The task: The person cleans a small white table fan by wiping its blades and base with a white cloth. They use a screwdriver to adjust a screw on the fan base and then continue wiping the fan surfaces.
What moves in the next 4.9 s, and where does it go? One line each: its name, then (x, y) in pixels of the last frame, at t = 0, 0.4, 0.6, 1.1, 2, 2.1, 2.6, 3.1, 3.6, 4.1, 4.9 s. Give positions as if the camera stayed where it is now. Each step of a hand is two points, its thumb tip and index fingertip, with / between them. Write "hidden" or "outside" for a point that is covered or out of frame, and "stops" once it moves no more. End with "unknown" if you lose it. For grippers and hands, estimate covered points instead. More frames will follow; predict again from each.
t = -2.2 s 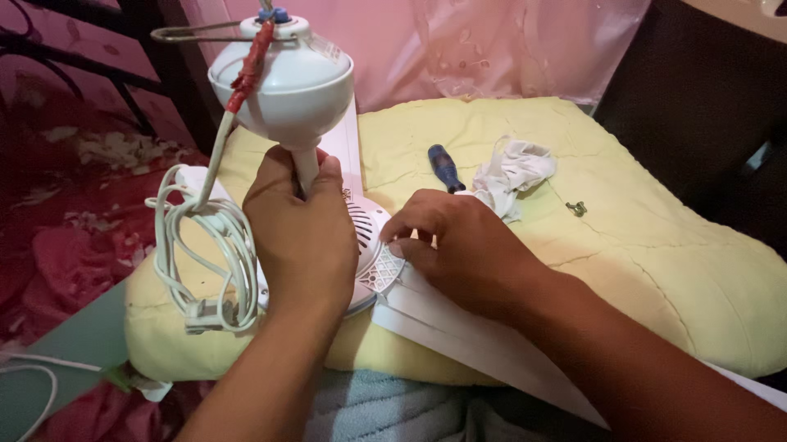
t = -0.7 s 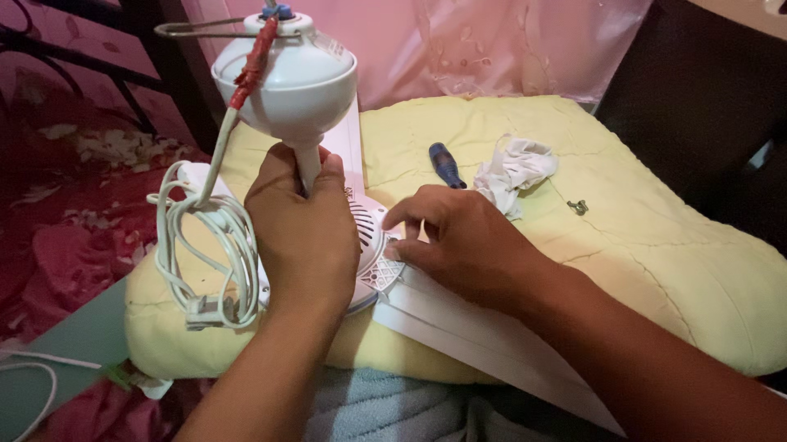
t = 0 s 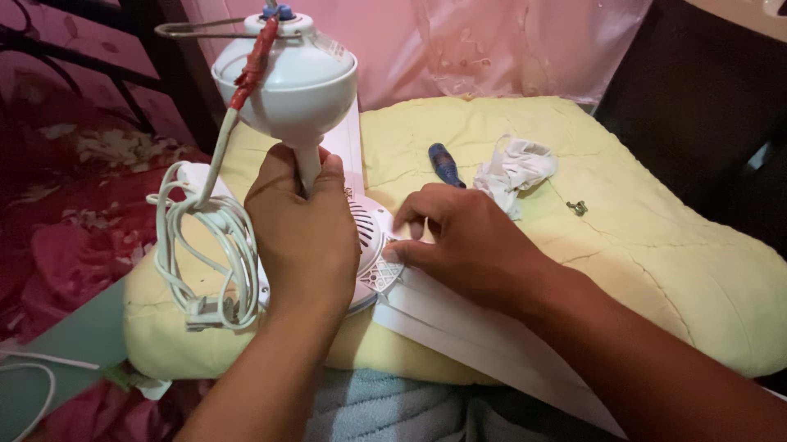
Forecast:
right hand: (395, 252)/(404, 240) (392, 252)/(402, 243) (390, 245)/(390, 242) (393, 242)/(387, 240) (389, 246)/(392, 237) (394, 243)/(386, 239) (390, 244)/(393, 240) (388, 253)/(403, 245) (397, 240)/(392, 237) (396, 247)/(387, 242) (393, 248)/(389, 248)

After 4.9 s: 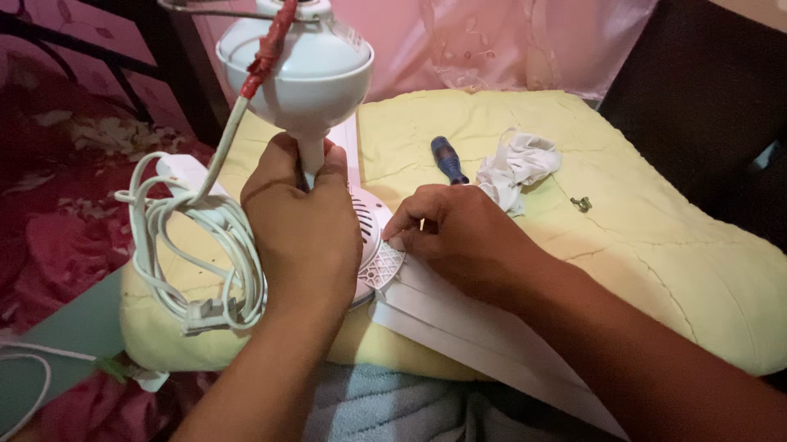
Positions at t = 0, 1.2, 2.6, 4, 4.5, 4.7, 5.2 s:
left hand: (334, 147)/(329, 142) (330, 149)/(325, 148) (330, 152)/(327, 147) (325, 144)/(333, 162) (326, 140)/(336, 165) (327, 140)/(338, 163) (328, 143)/(335, 156)
right hand: (395, 241)/(391, 241) (394, 247)/(396, 235) (548, 172)/(552, 174) (494, 183)/(488, 174) (379, 276)/(373, 270) stops

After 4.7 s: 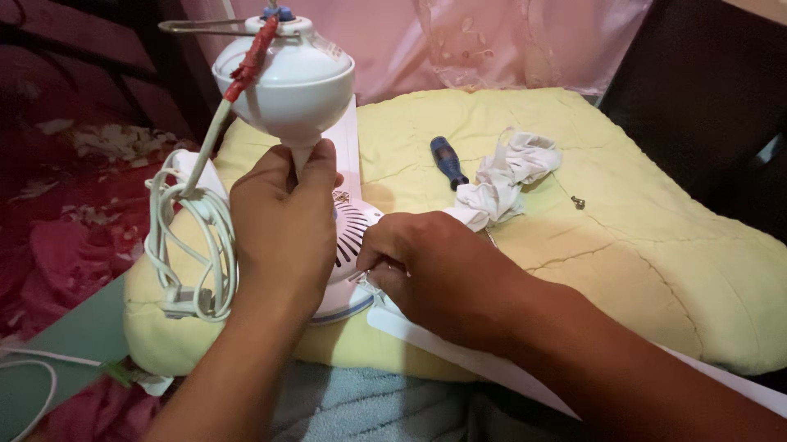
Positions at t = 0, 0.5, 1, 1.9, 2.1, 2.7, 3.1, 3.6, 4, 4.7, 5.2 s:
right hand: (373, 277)/(370, 272) (373, 278)/(372, 271) (360, 290)/(387, 269) (368, 275)/(361, 272) (366, 285)/(397, 277) (367, 283)/(394, 277) (351, 285)/(397, 280) (372, 283)/(402, 274) (369, 276)/(367, 275) (365, 280)/(383, 276) (374, 275)/(377, 273)

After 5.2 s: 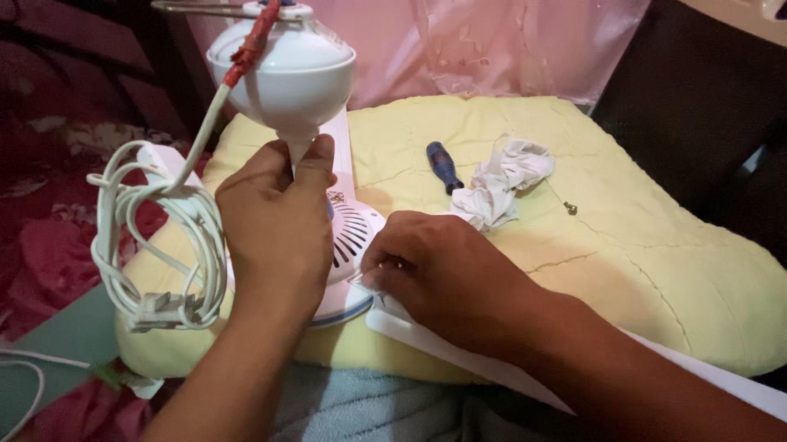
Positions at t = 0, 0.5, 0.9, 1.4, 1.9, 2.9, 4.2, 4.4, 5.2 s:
left hand: (323, 141)/(332, 164) (323, 142)/(331, 169) (321, 139)/(332, 167) (325, 142)/(332, 164) (328, 138)/(334, 159) (326, 135)/(330, 158) (327, 136)/(326, 177) (327, 140)/(332, 167) (327, 139)/(325, 185)
right hand: (373, 277)/(376, 275) (369, 283)/(367, 281) (369, 287)/(377, 284) (372, 285)/(382, 281) (344, 281)/(385, 272) (370, 281)/(381, 273) (376, 275)/(362, 271) (375, 278)/(379, 275) (375, 283)/(377, 279)

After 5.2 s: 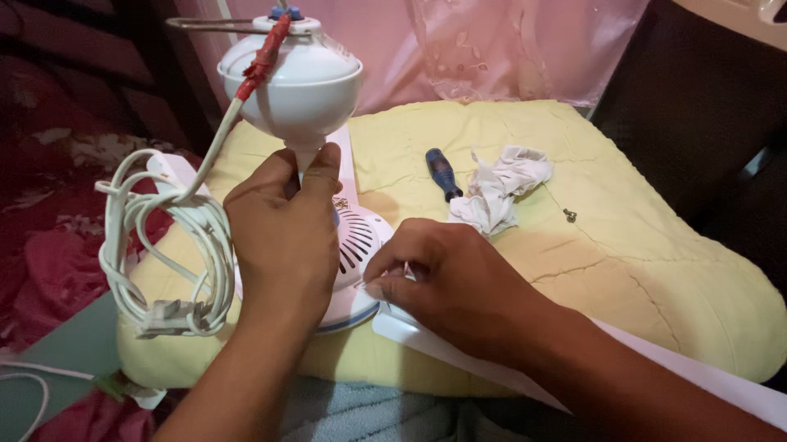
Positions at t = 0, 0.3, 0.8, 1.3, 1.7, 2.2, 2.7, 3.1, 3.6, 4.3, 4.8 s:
white fan with blades and coiled cord: (305, 161) (316, 167) (311, 168) (315, 175) (314, 176) (320, 174) (325, 175) (331, 177) (327, 186) (324, 181) (343, 211)
blue-handled screwdriver: (457, 201) (457, 201) (457, 201) (457, 201) (457, 201) (457, 201) (457, 201) (457, 201) (457, 201) (460, 206) (485, 185)
crumpled white cloth: (497, 189) (497, 189) (497, 189) (497, 189) (497, 189) (497, 189) (497, 189) (497, 189) (502, 196) (489, 186) (487, 173)
left hand: (329, 148)/(327, 193) (339, 157)/(351, 171) (331, 160)/(343, 172) (337, 166)/(345, 186) (333, 164)/(336, 178) (350, 227)/(329, 201) (366, 217)/(352, 216) (353, 169)/(389, 191) (385, 143)/(415, 175) (392, 153)/(415, 180) (409, 164)/(430, 183)
right hand: (377, 290)/(379, 287) (377, 294)/(391, 290) (388, 289)/(388, 286) (372, 296)/(402, 290) (379, 298)/(375, 294) (377, 294)/(413, 292) (381, 297)/(397, 295) (385, 290)/(403, 289) (446, 227)/(449, 246) (467, 233)/(484, 242) (493, 186)/(477, 196)

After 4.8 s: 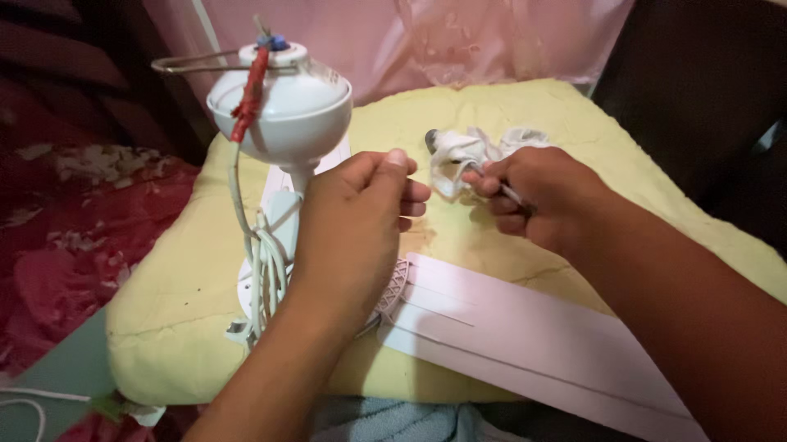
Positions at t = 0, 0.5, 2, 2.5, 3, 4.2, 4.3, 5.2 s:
blue-handled screwdriver: (480, 172) (488, 94) (407, 123) (413, 125) (418, 136) (391, 137) (402, 131) (409, 126)
crumpled white cloth: (483, 156) (557, 164) stops
left hand: (399, 155)/(423, 172) (429, 130)/(433, 151) (389, 133)/(399, 151) (392, 131)/(394, 142) (402, 139)/(386, 134) (423, 104)/(391, 138) (443, 103)/(409, 136) (437, 95)/(427, 132)
right hand: (491, 169)/(474, 180) (476, 148)/(455, 155) (395, 202)/(376, 216) (394, 202)/(384, 222) (389, 210)/(394, 229) (383, 209)/(373, 206) (384, 208)/(406, 211) (383, 197)/(381, 215)

